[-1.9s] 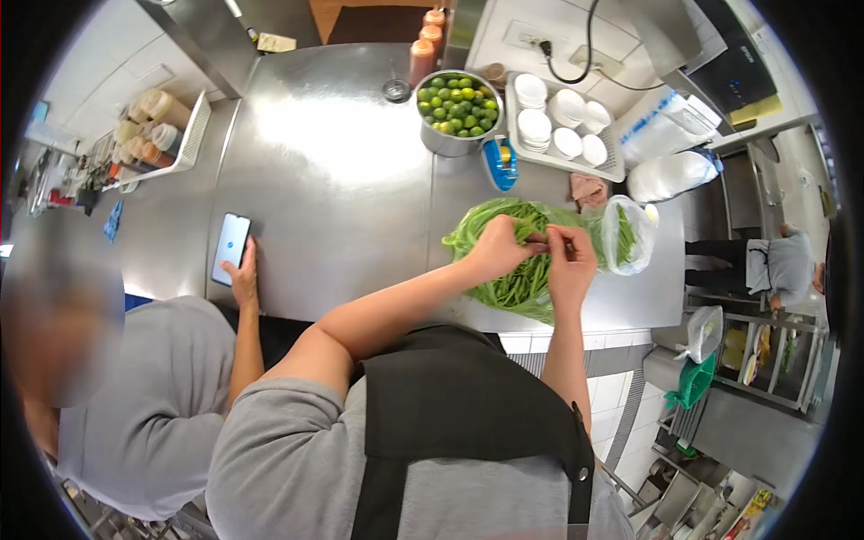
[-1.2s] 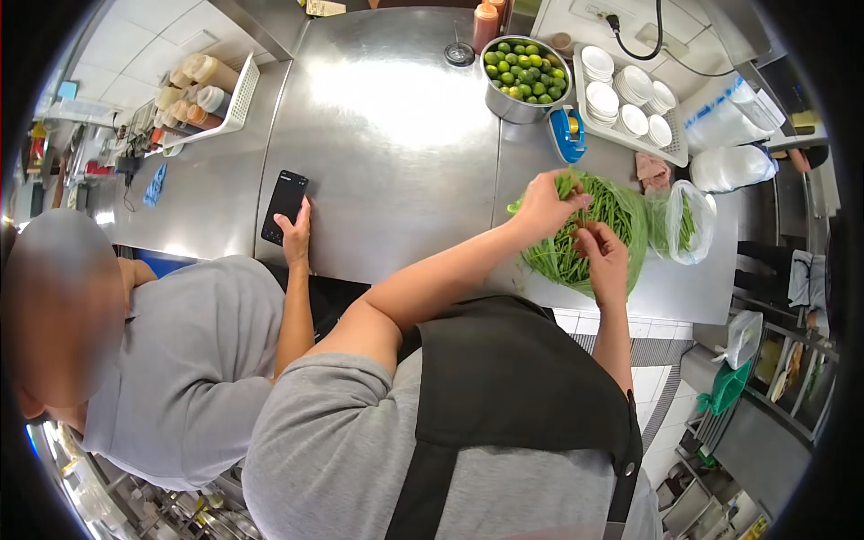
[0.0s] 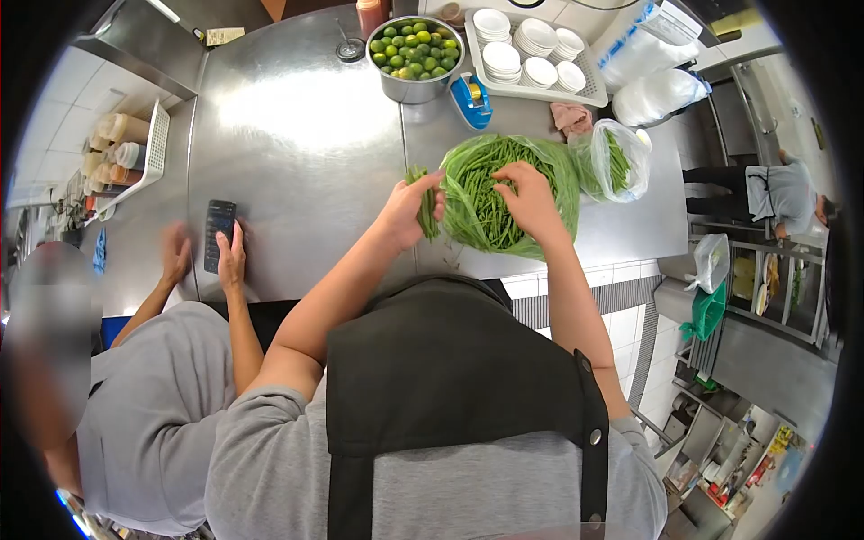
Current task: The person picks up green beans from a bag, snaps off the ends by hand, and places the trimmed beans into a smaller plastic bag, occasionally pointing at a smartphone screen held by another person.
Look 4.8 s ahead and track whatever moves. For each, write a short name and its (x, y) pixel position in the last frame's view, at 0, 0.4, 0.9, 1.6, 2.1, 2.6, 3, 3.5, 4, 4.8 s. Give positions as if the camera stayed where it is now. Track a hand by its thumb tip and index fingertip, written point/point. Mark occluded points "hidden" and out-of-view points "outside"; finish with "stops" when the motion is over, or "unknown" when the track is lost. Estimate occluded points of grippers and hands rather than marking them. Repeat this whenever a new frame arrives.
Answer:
bunch of green beans: (424, 202) (441, 257) (444, 154) (477, 176) (421, 152) (421, 165) (445, 176) (500, 181) (445, 147) (427, 177)
left hand: (443, 173)/(438, 183) (481, 226)/(470, 239) (481, 161)/(478, 156) (496, 186)/(489, 178) (452, 132)/(456, 131) (433, 140)/(435, 147) (473, 176)/(469, 177) (515, 186)/(521, 168) (488, 143)/(486, 142) (441, 152)/(440, 169)
right hand: (501, 186)/(497, 177) (461, 177)/(456, 173) (498, 164)/(502, 148) (511, 176)/(508, 173) (482, 200)/(481, 191) (481, 207)/(483, 200) (543, 186)/(551, 186) (540, 186)/(545, 181) (526, 190)/(525, 184) (507, 198)/(513, 203)

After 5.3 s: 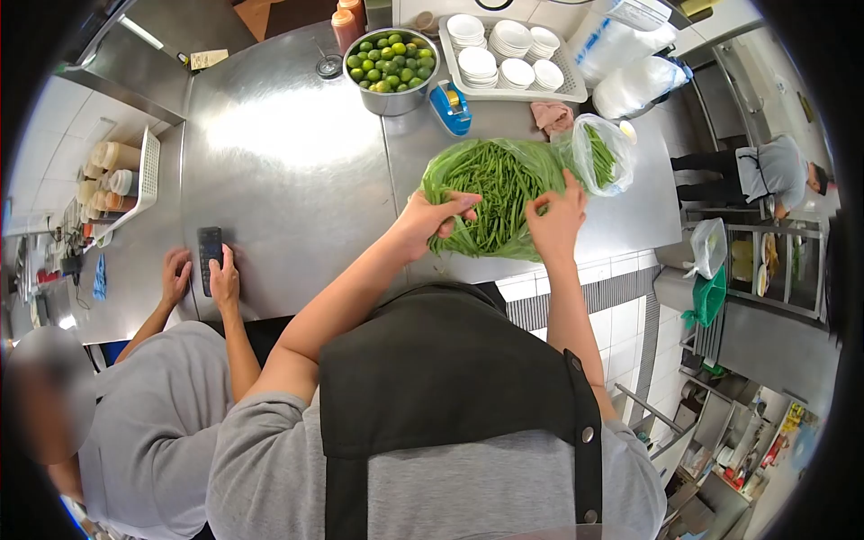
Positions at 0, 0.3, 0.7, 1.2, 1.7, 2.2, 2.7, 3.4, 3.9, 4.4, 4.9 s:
bunch of green beans: (435, 232) (468, 183) (481, 192) (414, 156) (411, 184) (437, 253) (444, 272) (437, 178) (454, 189) (452, 195) (401, 153)
left hand: (469, 200)/(474, 201) (497, 192)/(500, 178) (498, 199)/(500, 187) (454, 148)/(454, 145) (422, 162)/(427, 164) (474, 203)/(445, 224) (497, 251)/(480, 256) (477, 184)/(478, 183) (492, 203)/(484, 200) (472, 200)/(467, 197) (430, 132)/(433, 137)
right hand: (528, 205)/(539, 208) (557, 182)/(564, 182) (529, 191)/(528, 199) (476, 208)/(480, 214) (489, 175)/(494, 176) (484, 128)/(486, 126) (520, 165)/(517, 168) (508, 192)/(515, 190) (498, 190)/(502, 189) (505, 209)/(504, 213) (459, 233)/(460, 194)

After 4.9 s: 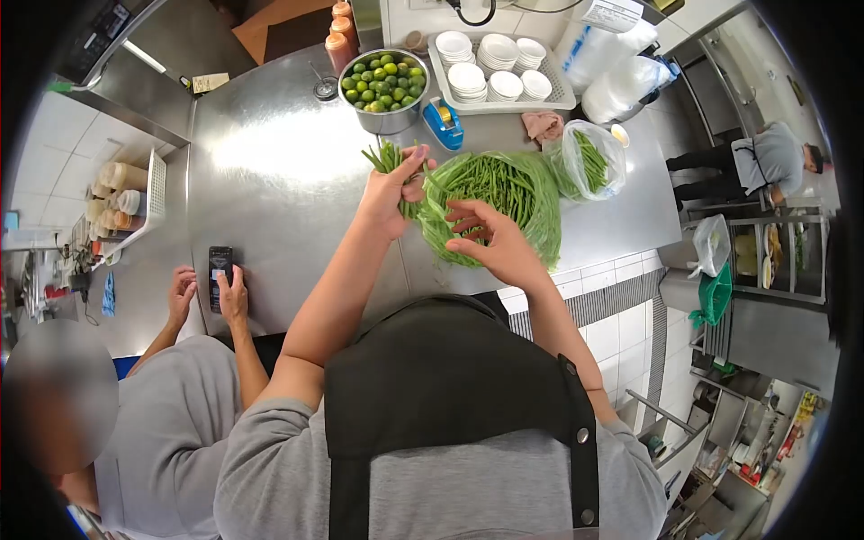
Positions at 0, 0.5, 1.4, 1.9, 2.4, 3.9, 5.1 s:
bunch of green beans: (394, 169) (394, 173) (443, 189) (448, 198) (413, 175) (328, 432) (274, 419)
left hand: (420, 148)/(424, 153) (428, 161)/(429, 162) (478, 193)/(477, 186) (473, 199)/(475, 193) (432, 154)/(437, 156) (345, 528)/(385, 515) outside
right hand: (452, 242)/(452, 205) (454, 219)/(458, 222) (525, 187)/(529, 184) (504, 204)/(504, 195) (473, 224)/(481, 187) (473, 248)/(468, 230) (480, 250)/(475, 234)

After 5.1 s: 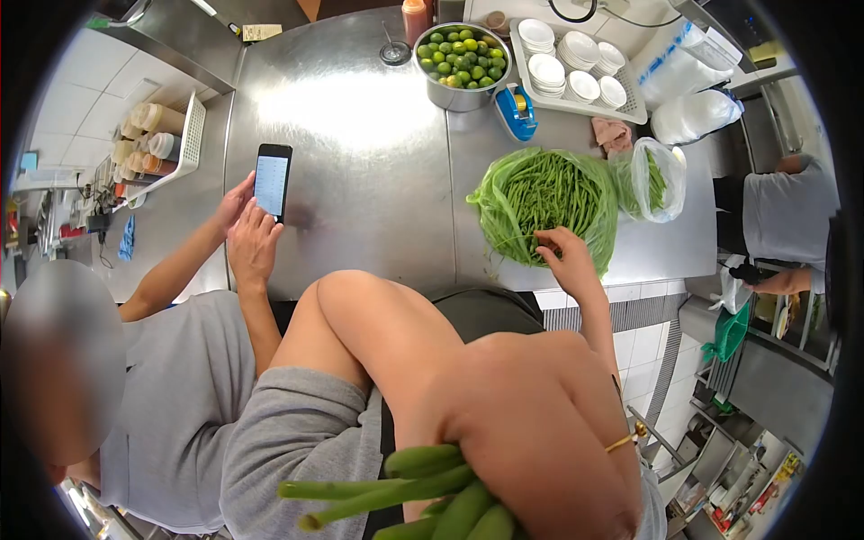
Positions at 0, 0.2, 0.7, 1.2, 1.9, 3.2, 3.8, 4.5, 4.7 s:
bunch of green beans: (439, 493) (448, 484) (460, 467) (485, 259) (328, 184) (329, 174) (371, 173) (400, 175) (402, 175)
right hand: (541, 250)/(537, 234) (542, 250)/(539, 234) (542, 248)/(539, 235) (544, 248)/(541, 234) (555, 255)/(574, 267) (548, 250)/(565, 263) (538, 259)/(554, 271) (525, 263)/(543, 274) (525, 265)/(540, 276)

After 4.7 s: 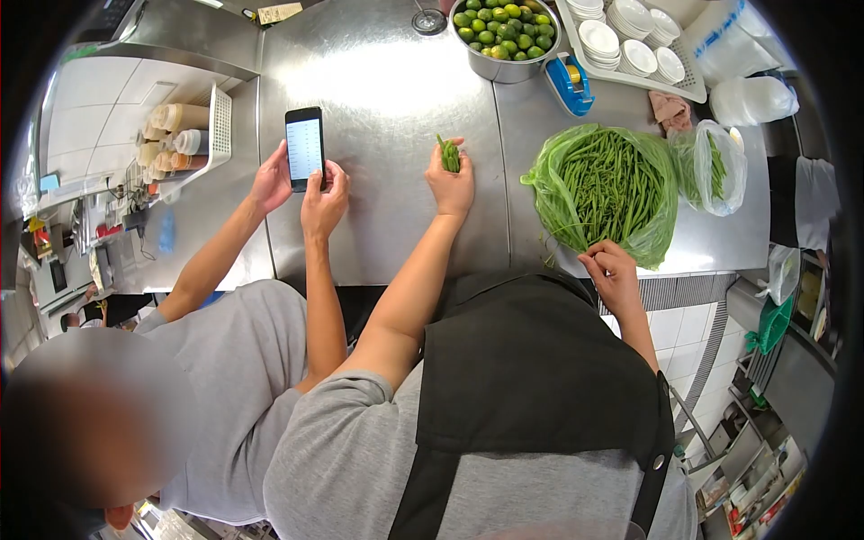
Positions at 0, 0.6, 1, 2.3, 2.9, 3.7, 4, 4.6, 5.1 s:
bunch of green beans: (450, 155) (451, 157) (449, 157) (319, 163) (467, 139) (525, 174) (531, 186) (543, 184) (530, 180)
left hand: (460, 153)/(459, 143) (461, 154)/(461, 143) (460, 154)/(457, 141) (336, 155)/(295, 174) (487, 144)/(481, 119) (540, 185)/(544, 168) (547, 194)/(552, 178) (556, 197)/(562, 182) (544, 188)/(545, 172)
right hand: (582, 258)/(596, 270) (580, 259)/(594, 268) (578, 260)/(592, 270) (577, 255)/(591, 264) (575, 257)/(589, 266) (602, 399)/(585, 373) outside (530, 511)/(494, 507) (656, 286)/(642, 268)

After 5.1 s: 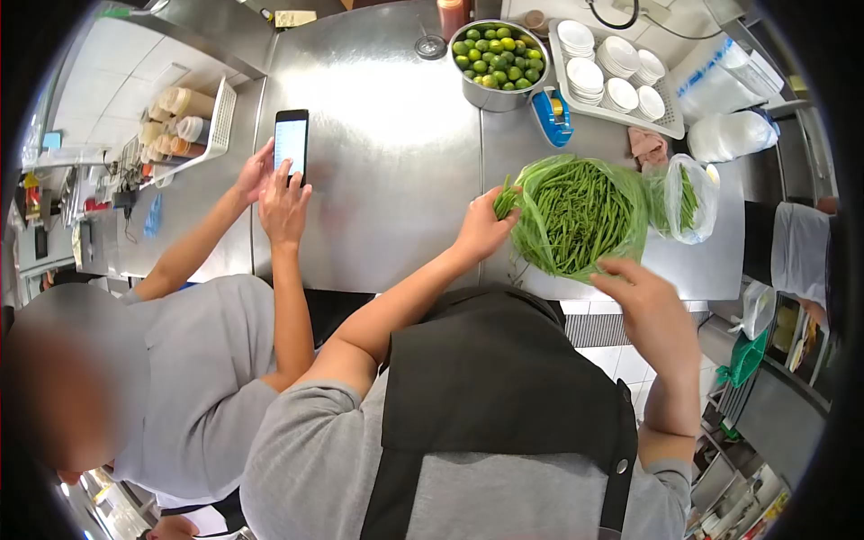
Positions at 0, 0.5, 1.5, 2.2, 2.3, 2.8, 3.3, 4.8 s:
bunch of green beans: (505, 201) (541, 237) (556, 290) (548, 292) (547, 293) (562, 287) (556, 295) (551, 295)
left hand: (517, 208)/(520, 194) (561, 254)/(556, 250) (579, 303)/(572, 299) (577, 296)/(571, 286) (578, 296)/(571, 285) (576, 307)/(563, 300) (572, 306)/(559, 303) (581, 308)/(582, 307)
right hand: (617, 296)/(603, 279) (588, 295)/(584, 266) (572, 263)/(564, 242) (564, 257)/(560, 242) (562, 257)/(561, 248) (570, 261)/(561, 257) (564, 267)/(557, 255) (575, 270)/(567, 274)

